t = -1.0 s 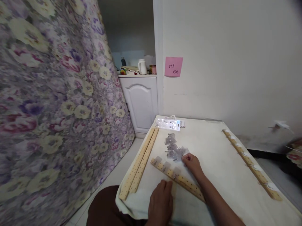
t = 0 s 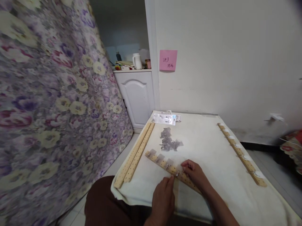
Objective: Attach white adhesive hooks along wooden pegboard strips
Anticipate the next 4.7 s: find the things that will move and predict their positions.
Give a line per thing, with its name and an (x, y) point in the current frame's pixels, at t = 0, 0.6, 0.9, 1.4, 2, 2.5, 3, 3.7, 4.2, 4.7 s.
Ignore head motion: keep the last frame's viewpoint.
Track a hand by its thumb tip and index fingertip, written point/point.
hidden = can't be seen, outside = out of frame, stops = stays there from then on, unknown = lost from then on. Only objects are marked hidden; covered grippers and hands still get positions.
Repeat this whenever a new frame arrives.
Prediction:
clear adhesive hook: hidden hidden hidden hidden hidden hidden hidden hidden (176, 146) (193, 163)
right hand: (184, 169)/(182, 167) (185, 169)/(183, 168) (185, 169)/(183, 168) (186, 169)/(183, 168) (185, 168)/(183, 168) (181, 169)/(183, 168) (181, 170)/(183, 169) (182, 160)/(182, 161) (176, 147)/(177, 150) (195, 165)/(197, 168)

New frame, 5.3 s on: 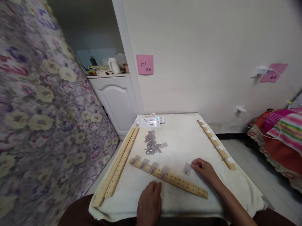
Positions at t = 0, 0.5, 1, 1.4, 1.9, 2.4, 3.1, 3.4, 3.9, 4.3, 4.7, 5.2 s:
clear adhesive hook: (187, 169) (189, 171) (191, 169) (177, 180) stops
left hand: (154, 198)/(162, 186) (154, 199)/(161, 186) (157, 200)/(164, 188) (168, 203)/(175, 189) (168, 204)/(175, 186) (167, 205)/(175, 186) (168, 204)/(174, 185) (168, 204)/(175, 185) (169, 202)/(175, 185) (169, 201)/(175, 185) (169, 200)/(175, 185) (167, 204)/(174, 185)
right hand: (192, 166)/(193, 167) (193, 169)/(193, 168) (194, 166)/(192, 167) (180, 174)/(179, 175) (180, 173)/(178, 175) (179, 173)/(178, 175) (179, 172)/(177, 174) (179, 172)/(177, 174) (179, 172)/(178, 175) (177, 178)/(177, 174) stops

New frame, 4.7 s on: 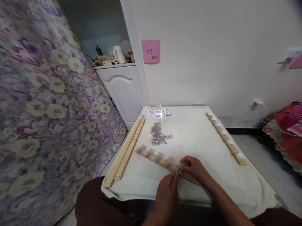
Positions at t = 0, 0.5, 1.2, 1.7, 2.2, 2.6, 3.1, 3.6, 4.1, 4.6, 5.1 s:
clear adhesive hook: (170, 136) (170, 136) (170, 136) (169, 136) (175, 139) (202, 155) (198, 177) (197, 174) (197, 174) stops
left hand: (172, 187)/(179, 174) (171, 190)/(178, 174) (174, 187)/(177, 188) unknown
right hand: (181, 168)/(182, 164) (182, 168)/(182, 163) (179, 146)/(179, 145) (171, 139)/(170, 135) (180, 140)/(180, 141) (205, 153)/(204, 156) (197, 171)/(195, 170) (196, 170)/(194, 169) (196, 169)/(194, 168) (196, 172)/(194, 167) (196, 173)/(193, 168)

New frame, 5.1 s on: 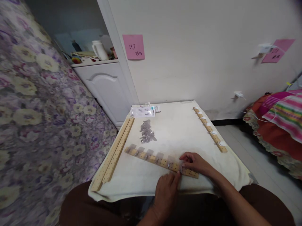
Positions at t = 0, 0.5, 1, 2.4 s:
left hand: (173, 184)/(180, 172) (173, 184)/(180, 172) (173, 184)/(179, 173) (169, 186)/(175, 179)
right hand: (183, 166)/(181, 161) (183, 167)/(180, 160) (183, 167)/(180, 161) (192, 176)/(193, 172)

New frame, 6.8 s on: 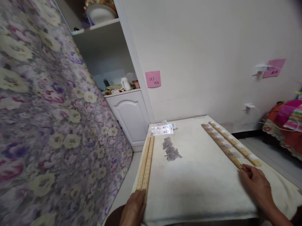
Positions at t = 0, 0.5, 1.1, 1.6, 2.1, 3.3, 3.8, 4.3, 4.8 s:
wooden pegboard strip: (149, 166) (151, 164) (160, 171) (170, 178) (201, 179) (195, 182) stops
left hand: (142, 204)/(146, 193) (150, 201)/(152, 191) unknown
right hand: (242, 170)/(243, 166) (241, 170)/(242, 166) (188, 194)/(186, 192) (188, 208)/(182, 206) (240, 202)/(234, 189) (238, 189)/(230, 178) (216, 173)/(206, 166) (188, 161)/(182, 155) (183, 155)/(182, 156)

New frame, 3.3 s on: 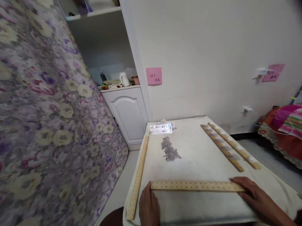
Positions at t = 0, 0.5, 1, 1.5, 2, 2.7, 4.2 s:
clear adhesive hook: hidden hidden (179, 155) (177, 153) (182, 161) (174, 173) (156, 186)
clear adhesive hook: hidden hidden hidden (170, 157) (175, 168) hidden (175, 172)
left hand: (152, 195)/(150, 184) (154, 193)/(152, 182) (155, 192)/(153, 182) (154, 194)/(154, 183) (155, 195)/(154, 184) (162, 198)/(161, 189) (154, 216)/(156, 194)
right hand: (239, 192)/(231, 181) (217, 175)/(207, 168) (188, 163)/(182, 156) (183, 156)/(181, 157) (185, 157)/(185, 160) (178, 172)/(179, 175) (158, 179)/(157, 181)

